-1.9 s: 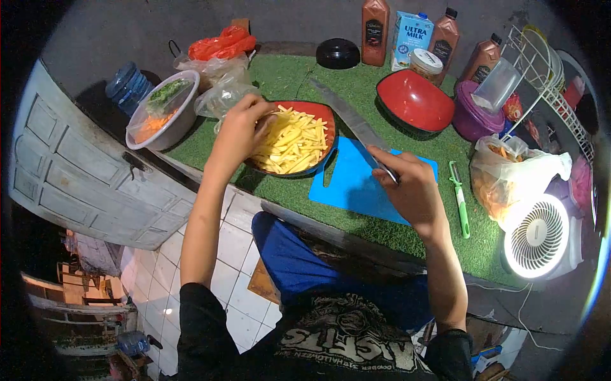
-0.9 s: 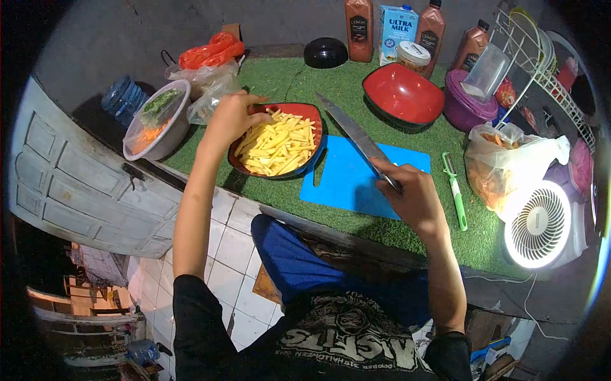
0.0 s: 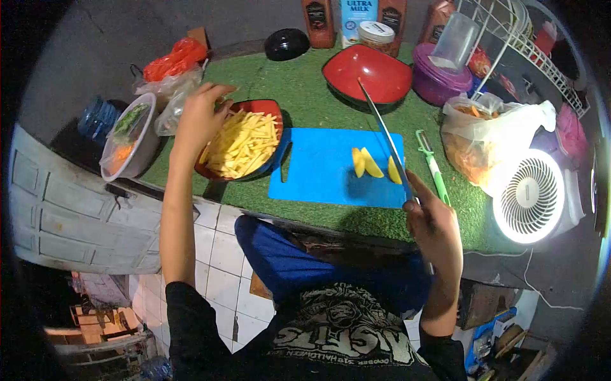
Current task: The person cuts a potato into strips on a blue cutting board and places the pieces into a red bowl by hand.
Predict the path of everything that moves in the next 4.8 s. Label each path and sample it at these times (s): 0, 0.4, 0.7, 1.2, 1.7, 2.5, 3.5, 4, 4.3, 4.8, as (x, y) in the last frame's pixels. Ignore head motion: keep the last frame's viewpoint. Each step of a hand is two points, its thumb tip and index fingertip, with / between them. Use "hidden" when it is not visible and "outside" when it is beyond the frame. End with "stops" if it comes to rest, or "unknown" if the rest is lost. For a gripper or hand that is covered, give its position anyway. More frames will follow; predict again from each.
large kitchen knife: (397, 162) (399, 183) (396, 186) (360, 177) (353, 176) (345, 169) (339, 148) (339, 155) (339, 158) (354, 153)
peeled potato slice: (358, 163) (359, 161) (345, 164) (342, 166) stops
left hand: (227, 101)/(232, 89) (364, 172)/(362, 148) (343, 175)/(344, 155) (338, 184)/(335, 157) (341, 182)/(335, 159) (336, 181)/(337, 153) (335, 180)/(334, 158) (335, 180)/(332, 159) (335, 179)/(333, 159) (338, 180)/(337, 155)
right hand: (408, 206)/(408, 178) (407, 226)/(411, 190) (404, 230)/(408, 193) (362, 219)/(373, 173) (360, 224)/(364, 178) (351, 228)/(356, 178) (349, 196)/(352, 152) (352, 203)/(355, 154) (349, 201)/(352, 154) (366, 182)/(362, 144)

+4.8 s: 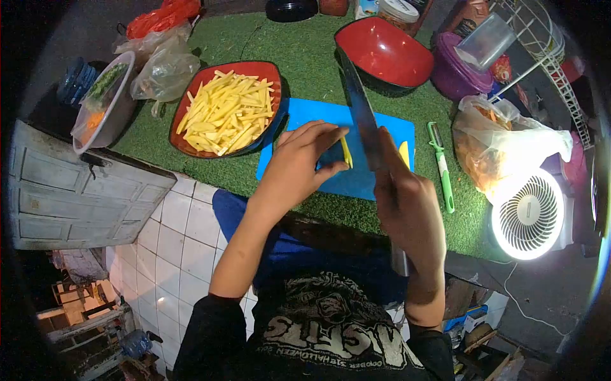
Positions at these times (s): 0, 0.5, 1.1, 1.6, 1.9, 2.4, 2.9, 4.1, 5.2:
large kitchen knife: (370, 141) (410, 170) (360, 169) (261, 118) (240, 101) (297, 84) (352, 95) (404, 174) (399, 173)
peeled potato slice: (347, 152) (350, 150) (217, 81) hidden hidden hidden hidden hidden hidden
left hand: (342, 167)/(344, 137) (338, 155)/(339, 147) (217, 98)/(214, 86) (186, 119)/(184, 77) (228, 136)/(251, 104) (182, 94)/(197, 68) (185, 78)/(193, 62) (377, 160)/(378, 130) (375, 166)/(380, 135)
right hand: (380, 178)/(381, 132) (416, 214)/(425, 165) (374, 208)/(376, 155) (288, 179)/(270, 135) (268, 163)/(253, 132) (319, 144)/(305, 104) (365, 163)/(368, 111) (398, 233)/(421, 182) (394, 235)/(415, 183)

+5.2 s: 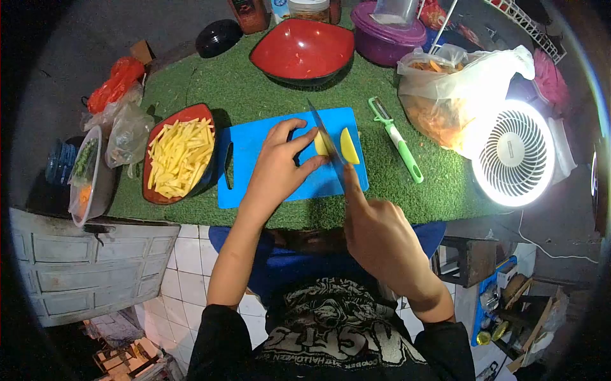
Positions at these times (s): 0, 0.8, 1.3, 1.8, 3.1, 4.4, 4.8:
large kitchen knife: (337, 162) (328, 152) (329, 158) (331, 151) (332, 155) (188, 168) (195, 151)
peeled potato slice: (322, 146) (317, 146) (317, 146) (315, 145) (315, 143) (156, 166) (156, 166)
left hand: (319, 162)/(315, 131) (318, 161)/(315, 131) (317, 162)/(314, 133) (316, 161)/(312, 134) (318, 158)/(314, 134) (168, 178)/(170, 144) (163, 172)/(162, 153)
right hand: (353, 224)/(357, 166) (341, 209)/(346, 156) (344, 217)/(346, 164) (340, 206)/(347, 150) (346, 206)/(348, 154) (224, 209)/(193, 178) (236, 191)/(205, 160)

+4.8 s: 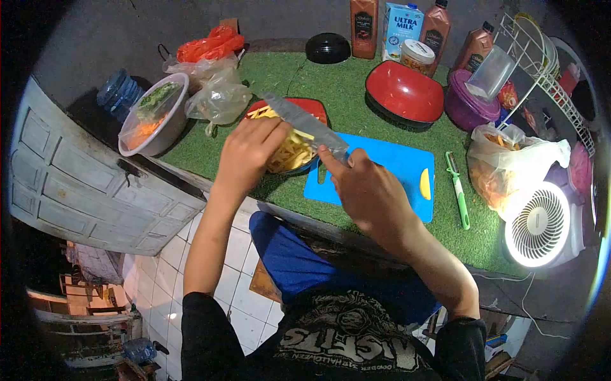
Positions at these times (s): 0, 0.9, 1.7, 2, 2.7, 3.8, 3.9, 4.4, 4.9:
large kitchen knife: (323, 138) (368, 130) (412, 141) (468, 179) (455, 211) (390, 184) (389, 184) (381, 168) (381, 172)
peeled potato slice: (425, 184) (425, 184) (425, 184) (425, 184) (423, 185) (372, 175) stops
left hand: (276, 142)/(285, 125) (289, 114)/(293, 100) (292, 106)/(299, 103) (316, 104)/(324, 94) (425, 202)/(429, 181) (370, 190)/(367, 164) stops
right hand: (345, 185)/(328, 149) (378, 175)/(371, 143) (416, 185)/(417, 145) (460, 210)/(471, 173) (449, 254)/(465, 214) (398, 238)/(402, 191) (392, 236)/(402, 190) (383, 211)/(392, 173) (386, 222)/(395, 181)

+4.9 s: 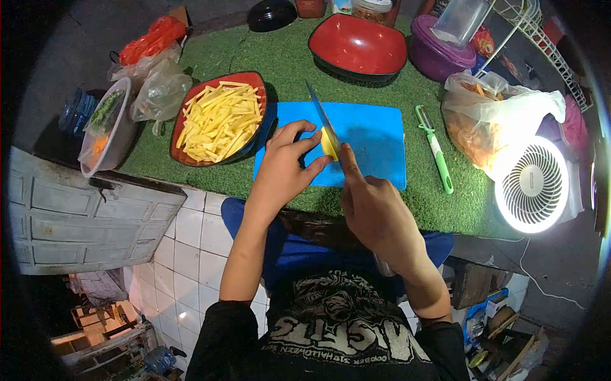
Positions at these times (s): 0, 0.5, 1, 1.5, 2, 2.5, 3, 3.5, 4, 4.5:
large kitchen knife: (333, 141) (326, 133) (327, 133) (330, 145) (327, 138) (373, 149) (385, 147) (345, 143) (341, 144) (301, 140)
peeled potato slice: (327, 144) (325, 145) (326, 145) (324, 146) (323, 146) (336, 153) (338, 141) (197, 117) (181, 91) hidden
left hand: (323, 162)/(319, 136) (321, 161)/(319, 136) (324, 161)/(319, 137) (323, 159)/(318, 138) (320, 158)/(318, 137) (320, 153)/(335, 142) (327, 148)/(329, 137) (203, 105)/(206, 103) (191, 105)/(189, 99) (233, 134)/(256, 93)
right hand: (348, 198)/(352, 149) (339, 184)/(340, 139) (335, 178)/(340, 133) (340, 196)/(347, 142) (339, 173)/(337, 134) (389, 208)/(387, 161) (395, 209)/(396, 167) (368, 198)/(358, 161) (370, 199)/(355, 162) (338, 188)/(303, 158)

